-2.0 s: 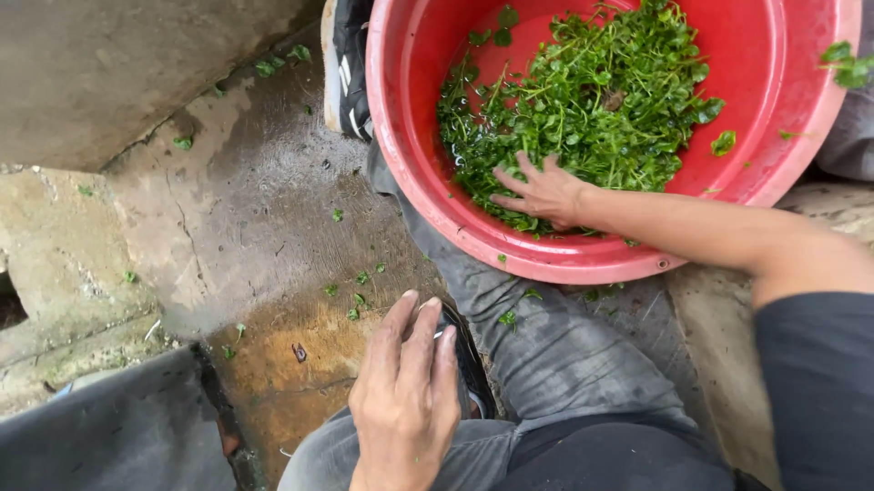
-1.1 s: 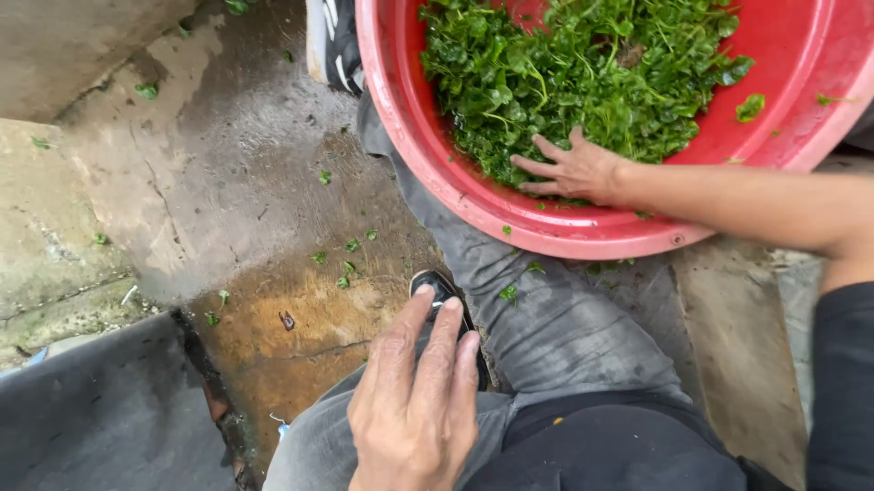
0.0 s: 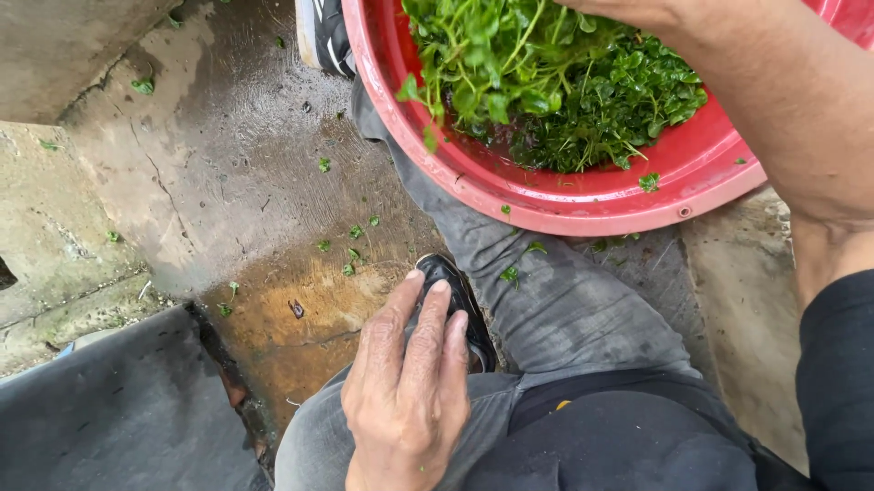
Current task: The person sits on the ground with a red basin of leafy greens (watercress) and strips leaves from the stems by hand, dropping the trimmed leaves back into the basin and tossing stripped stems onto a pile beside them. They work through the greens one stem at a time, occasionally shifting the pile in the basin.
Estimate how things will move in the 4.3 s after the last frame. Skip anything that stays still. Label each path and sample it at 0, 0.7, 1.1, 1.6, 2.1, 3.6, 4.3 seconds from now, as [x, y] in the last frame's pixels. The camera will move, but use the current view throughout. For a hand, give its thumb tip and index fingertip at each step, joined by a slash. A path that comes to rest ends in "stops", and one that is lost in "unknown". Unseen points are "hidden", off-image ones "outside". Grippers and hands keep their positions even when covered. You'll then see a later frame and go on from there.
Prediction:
heap of loose watercress: [546, 68] [577, 63] stops
leafy watercress sprig: hidden hidden [536, 94] [546, 179] [536, 144] [575, 163] [482, 151]
left hand: [456, 316]/[438, 286] [452, 326]/[428, 294] [458, 259]/[439, 232] [474, 185]/[468, 176] [532, 185]/[541, 174] [573, 224]/[564, 197] [500, 178]/[501, 168]
right hand: [545, 99]/[538, 48] [539, 76]/[547, 63] [574, 101]/[584, 121] [584, 189]/[582, 187] [611, 199]/[620, 192] [612, 216]/[602, 189] [588, 257]/[591, 236]

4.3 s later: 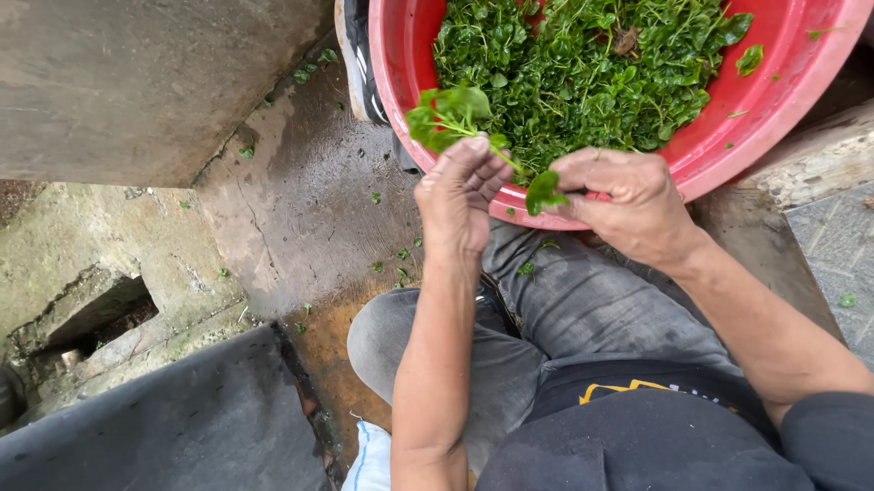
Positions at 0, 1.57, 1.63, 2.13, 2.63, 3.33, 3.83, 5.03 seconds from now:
leafy watercress sprig: [462, 125] [568, 105] [629, 121] outside hidden hidden hidden hidden
slender watercress sprig: hidden hidden hidden hidden hidden [481, 96] [540, 30] [545, 15]
left hand: [484, 149]/[487, 143] [571, 193]/[570, 171] [599, 207]/[604, 184] [589, 120]/[591, 97] [453, 107]/[446, 97] [394, 145]/[389, 134] [505, 102]/[513, 87] [507, 92]/[502, 70]
right hand: [558, 200]/[555, 181] [590, 193]/[583, 175] [611, 198]/[608, 183] outside [856, 174]/outside [486, 94]/[477, 88] [572, 14]/outside [522, 95]/[528, 78]

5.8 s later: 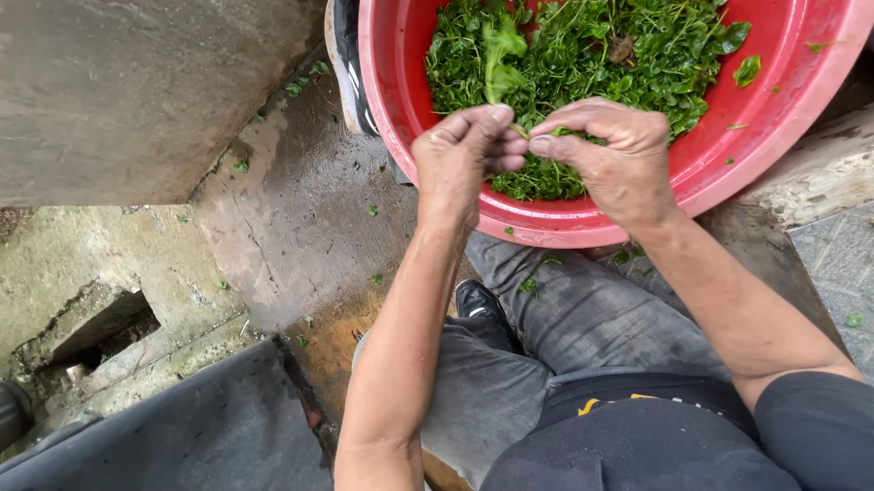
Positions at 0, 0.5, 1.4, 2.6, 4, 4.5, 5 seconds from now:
slender watercress sprig: [500, 65] [480, 66] [520, 69] hidden hidden hidden hidden
branched watercress sprig: hidden hidden hidden hidden [588, 73] [566, 109] [547, 141]
small watercress sprig: hidden hidden hidden hidden [502, 132] [481, 89] [512, 97]
left hand: [494, 107]/[501, 107] [495, 106]/[500, 109] [519, 123]/[523, 117] [412, 106]/[409, 83] [547, 170]/[550, 153] [500, 124]/[503, 114] [523, 144]/[531, 126]
right hand: [544, 141]/[542, 128] [544, 150]/[542, 142] [589, 185]/[597, 170] unknown

